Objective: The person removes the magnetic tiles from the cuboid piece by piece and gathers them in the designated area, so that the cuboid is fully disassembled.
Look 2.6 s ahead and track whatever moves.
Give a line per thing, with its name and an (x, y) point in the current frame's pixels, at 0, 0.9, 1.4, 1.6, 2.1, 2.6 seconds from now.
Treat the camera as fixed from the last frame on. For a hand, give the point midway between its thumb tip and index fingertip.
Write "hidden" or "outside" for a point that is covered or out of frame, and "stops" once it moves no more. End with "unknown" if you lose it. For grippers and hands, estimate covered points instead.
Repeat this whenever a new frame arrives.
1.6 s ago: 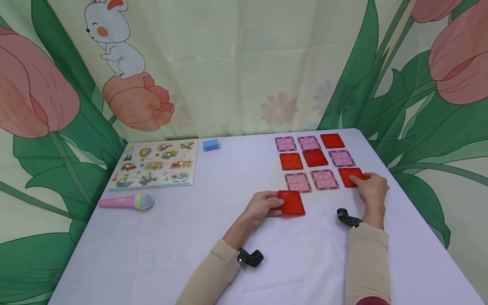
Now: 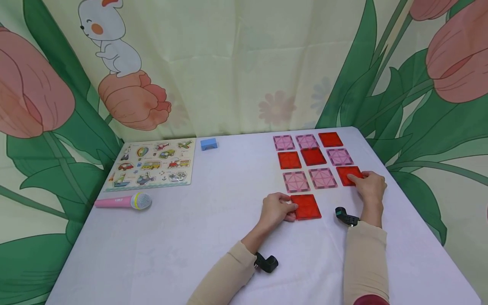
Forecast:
right hand: (362, 175) (362, 175) (362, 175) (362, 175) (362, 174) (361, 163)

